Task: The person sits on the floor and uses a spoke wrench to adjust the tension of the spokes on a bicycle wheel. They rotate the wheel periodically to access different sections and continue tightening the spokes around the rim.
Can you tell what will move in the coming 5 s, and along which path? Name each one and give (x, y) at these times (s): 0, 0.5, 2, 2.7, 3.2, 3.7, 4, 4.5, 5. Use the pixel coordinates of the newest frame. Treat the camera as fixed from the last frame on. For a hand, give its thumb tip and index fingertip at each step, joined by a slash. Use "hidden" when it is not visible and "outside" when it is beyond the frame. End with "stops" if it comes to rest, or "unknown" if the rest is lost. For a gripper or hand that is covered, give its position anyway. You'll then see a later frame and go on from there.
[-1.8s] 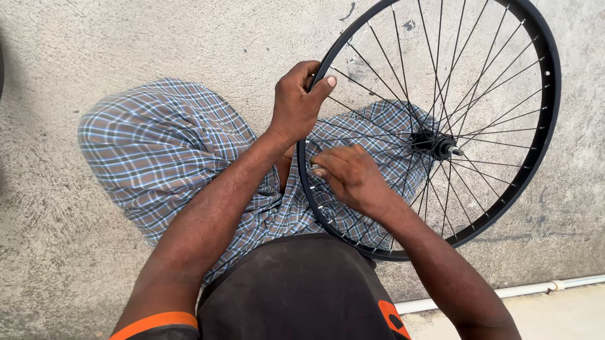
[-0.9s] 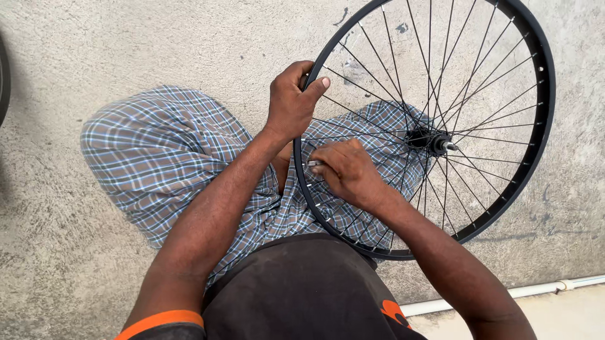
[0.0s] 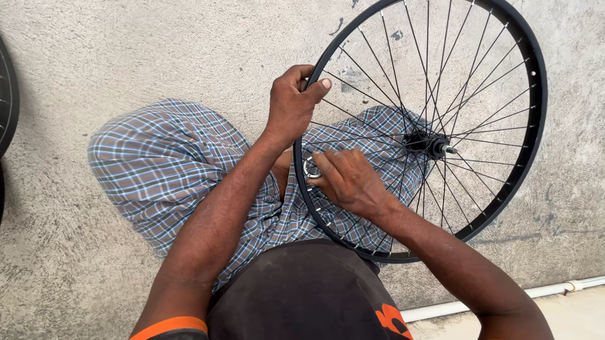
round metal spoke wrench: (313, 167) (308, 167) (305, 170) (324, 167) (334, 189) (320, 188) (321, 188) (341, 200) (325, 209)
right hand: (312, 184)/(317, 157) (300, 162)/(325, 180) (315, 180)/(301, 165) (318, 173)/(322, 167) (338, 193)/(334, 184) (319, 183)/(317, 180) (327, 188)/(319, 180) (343, 213)/(339, 202) (331, 207)/(325, 204)

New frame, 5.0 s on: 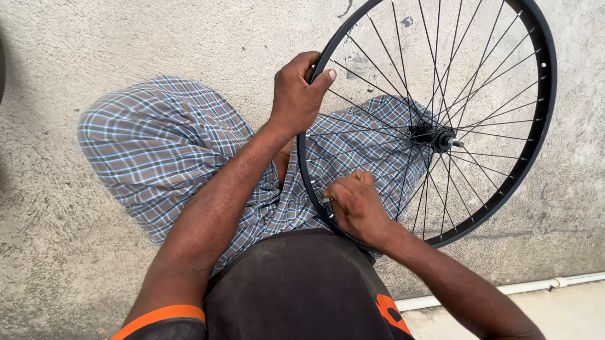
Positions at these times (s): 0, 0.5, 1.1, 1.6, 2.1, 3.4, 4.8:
round metal spoke wrench: (327, 200) (338, 159) (315, 165) (313, 162) (317, 172) (307, 165) (320, 179)
left hand: (333, 71)/(326, 62) (328, 84)/(316, 80) (328, 64)/(319, 75) (326, 67)/(320, 73) (332, 66)/(323, 68) (326, 72)/(317, 70) (332, 65)/(324, 59)
right hand: (333, 198)/(328, 195) (343, 170)/(343, 162) (314, 171)/(312, 159) (317, 159)/(312, 147) (311, 173)/(309, 144) (303, 166)/(321, 164) (325, 179)/(320, 171)

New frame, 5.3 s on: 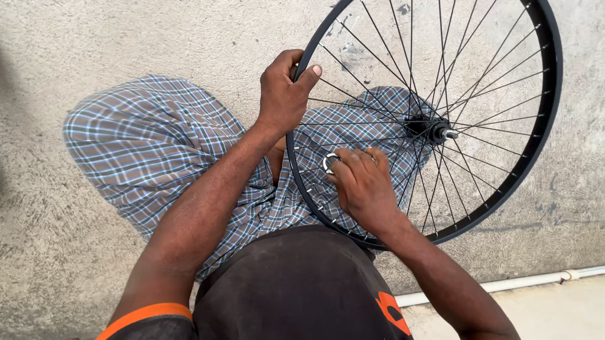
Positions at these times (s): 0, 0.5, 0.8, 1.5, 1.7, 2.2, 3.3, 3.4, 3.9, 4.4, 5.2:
round metal spoke wrench: (332, 163) (309, 174) (308, 173) (314, 153) (304, 162) (306, 170) (301, 168) (304, 168) (306, 166) (307, 165) (303, 161)
right hand: (333, 177)/(338, 168) (306, 175)/(306, 166) (305, 164)/(307, 163) (311, 157)/(311, 148) (303, 166)/(301, 158) (303, 167)/(303, 166) (296, 156)/(308, 157) (301, 168)/(307, 157) (307, 188)/(302, 164) (306, 163)/(305, 156) (306, 171)/(303, 159)

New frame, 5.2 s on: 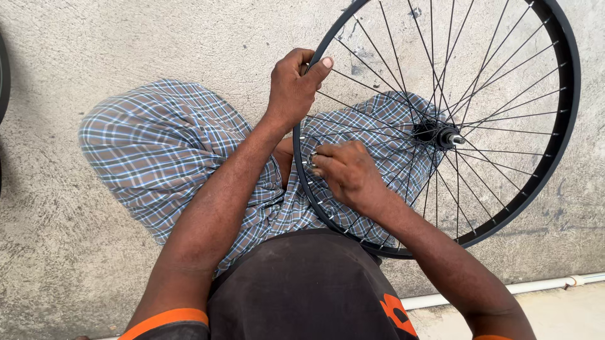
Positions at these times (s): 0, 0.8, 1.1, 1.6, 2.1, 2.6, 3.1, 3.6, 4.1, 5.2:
black spoked bicycle wheel: (437, 127) (433, 128) (436, 129) (438, 129) (440, 131) (448, 133) (440, 127) (439, 126) (437, 128) (432, 131)
round metal spoke wrench: (315, 162) (314, 161) (314, 165) (319, 166) (313, 166) (361, 175) (358, 174) (330, 153) (329, 159) (312, 168)
left hand: (330, 59)/(321, 60) (332, 66)/(328, 65) (330, 67)/(323, 66) (328, 67)/(322, 67) (327, 69)/(321, 69) (354, 87)/(349, 72) (353, 88)/(346, 71) (331, 73)/(328, 65) (330, 77)/(326, 68) (327, 73)/(321, 62)
right hand: (317, 172)/(315, 161) (313, 161)/(316, 154) (312, 155)/(324, 164) (317, 182)/(320, 172) (312, 168)/(313, 160) (357, 185)/(360, 171) (350, 180)/(356, 168) (323, 169)/(333, 158) (322, 175)/(330, 166) (311, 162)/(309, 155)

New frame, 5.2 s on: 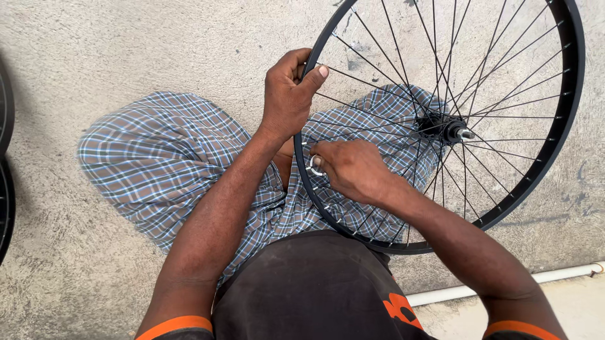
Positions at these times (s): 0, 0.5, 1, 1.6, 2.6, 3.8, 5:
left hand: (326, 68)/(320, 56) (328, 72)/(321, 60) (322, 72)/(316, 59) (327, 72)/(319, 59) (318, 69)/(312, 61) (320, 70)/(314, 59) (318, 66)/(311, 71)
right hand: (316, 160)/(314, 153) (312, 176)/(317, 177) (320, 162)/(323, 155) (317, 164)/(321, 157) (325, 165)/(319, 156) (319, 166)/(313, 157) (319, 177)/(317, 169)

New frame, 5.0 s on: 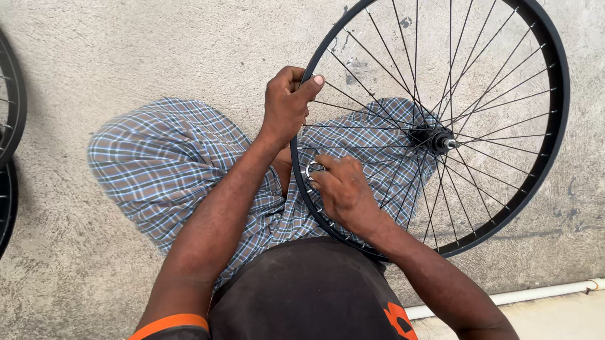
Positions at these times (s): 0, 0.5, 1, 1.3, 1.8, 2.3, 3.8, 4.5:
round metal spoke wrench: (316, 171) (313, 173) (316, 179) (316, 179) (329, 184) (314, 179) (315, 180) (320, 181)
right hand: (318, 184)/(316, 176) (322, 188)/(314, 180) (314, 195)/(315, 181) (324, 178)/(323, 174) (325, 194)/(328, 183) (315, 189)/(312, 178) (309, 193)/(307, 168) (322, 198)/(319, 175)

